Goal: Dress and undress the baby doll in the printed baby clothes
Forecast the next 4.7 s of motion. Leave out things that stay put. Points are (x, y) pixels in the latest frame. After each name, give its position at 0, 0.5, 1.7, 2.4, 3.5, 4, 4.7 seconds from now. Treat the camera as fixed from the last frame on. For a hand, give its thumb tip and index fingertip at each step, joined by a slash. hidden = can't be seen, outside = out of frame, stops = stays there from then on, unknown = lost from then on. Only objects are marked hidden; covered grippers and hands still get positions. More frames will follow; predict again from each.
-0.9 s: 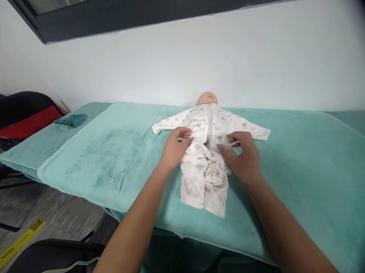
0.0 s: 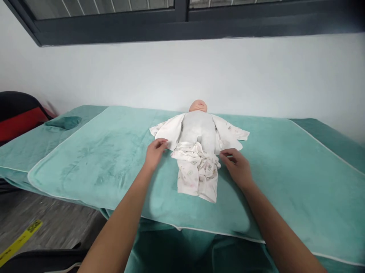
white printed baby pants: (197, 171) (197, 171) (198, 174) (198, 172) (198, 162) stops
left hand: (167, 144)/(167, 143) (180, 148)/(180, 152) (183, 161)/(184, 159) (181, 149)/(177, 151) (186, 124)/(183, 127) (185, 119)/(182, 122) (182, 133)/(182, 132)
right hand: (222, 156)/(221, 155) (214, 164)/(213, 157) (214, 166)/(217, 165) (221, 156)/(224, 156) (212, 124)/(212, 125) (209, 120)/(210, 123) (211, 131)/(211, 128)

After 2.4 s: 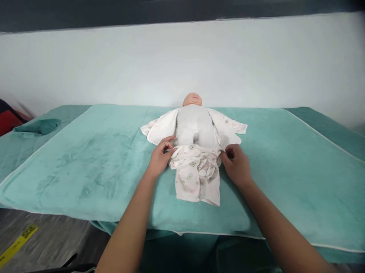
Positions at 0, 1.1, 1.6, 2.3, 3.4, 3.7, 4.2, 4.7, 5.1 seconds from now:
white printed baby pants: (197, 173) (197, 161) (195, 159) (195, 162) (196, 165) (196, 165) (197, 159) (198, 163) (197, 163)
left hand: (177, 149)/(173, 152) (180, 121)/(178, 124) (179, 115)/(176, 119) (177, 131)/(177, 130) (179, 131)/(182, 134) (181, 129)/(183, 133) unknown
right hand: (221, 153)/(224, 153) (209, 119)/(209, 120) (206, 114)/(207, 117) (208, 126)/(208, 123) (209, 134)/(212, 136) (210, 140)/(207, 138) (206, 126)/(213, 128) (205, 123)/(207, 122) (210, 121)/(210, 120)

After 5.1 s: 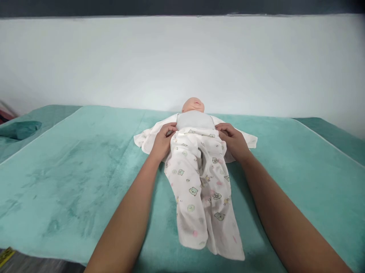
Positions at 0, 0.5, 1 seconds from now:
white printed baby pants: (201, 187) (199, 182) (198, 177)
left hand: (177, 134)/(178, 134) (176, 122)/(174, 127) (177, 124)/(178, 125)
right hand: (218, 134)/(217, 133) (210, 124)/(216, 127) (209, 121)/(210, 122)

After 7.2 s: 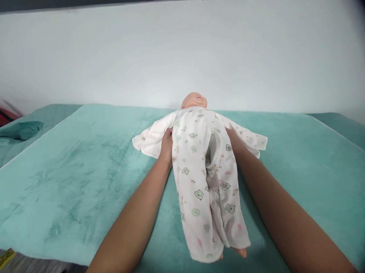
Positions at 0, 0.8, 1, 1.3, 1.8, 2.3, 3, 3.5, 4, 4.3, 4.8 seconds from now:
white printed baby pants: (207, 180) (205, 179) (204, 178) (202, 176) (205, 182) (210, 196) (221, 215) (214, 216) (231, 248) (231, 241) (239, 267)

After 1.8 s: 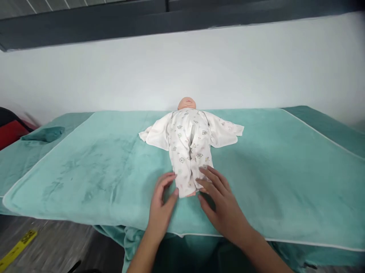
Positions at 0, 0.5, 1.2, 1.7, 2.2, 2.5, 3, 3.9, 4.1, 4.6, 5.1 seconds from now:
white printed baby pants: (190, 153) (191, 155) (193, 158) (190, 158) (190, 157) (190, 157) (191, 173) stops
left hand: (177, 187)/(177, 176) (182, 197)/(182, 188) (182, 206)/(190, 204) (184, 198)/(185, 192) (178, 205)/(183, 205) (173, 206)/(177, 209) (174, 155)/(175, 149) (159, 151)/(162, 150) (154, 144)/(148, 142) (169, 126)/(170, 126) (175, 150)/(180, 146)
right hand: (203, 193)/(196, 182) (206, 203)/(198, 202) (223, 202)/(220, 202) (206, 202)/(202, 190) (196, 204)/(192, 207) (204, 199)/(199, 192) (215, 181)/(213, 182) (224, 152)/(220, 151) (229, 139)/(233, 137) (199, 126)/(195, 119) (205, 131)/(204, 129)

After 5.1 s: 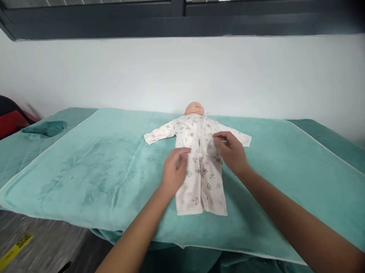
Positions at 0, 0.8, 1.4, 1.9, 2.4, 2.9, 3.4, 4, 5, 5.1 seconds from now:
left hand: (184, 156)/(190, 153) (190, 115)/(193, 116) (189, 113)/(190, 113) (192, 113)/(193, 113) (194, 114)/(192, 111) (194, 117)/(193, 110) (191, 116)/(190, 109) (187, 117)/(194, 115) (195, 122)/(195, 122) (195, 121)/(195, 122)
right hand: (217, 139)/(215, 137) (196, 116)/(201, 120) (197, 112)/(197, 114) (194, 113)/(194, 114) (192, 119)/(192, 115) (192, 121)/(192, 113) (192, 119)/(194, 113) (198, 116)/(198, 116) (198, 124)/(199, 127) (195, 125)/(198, 126)

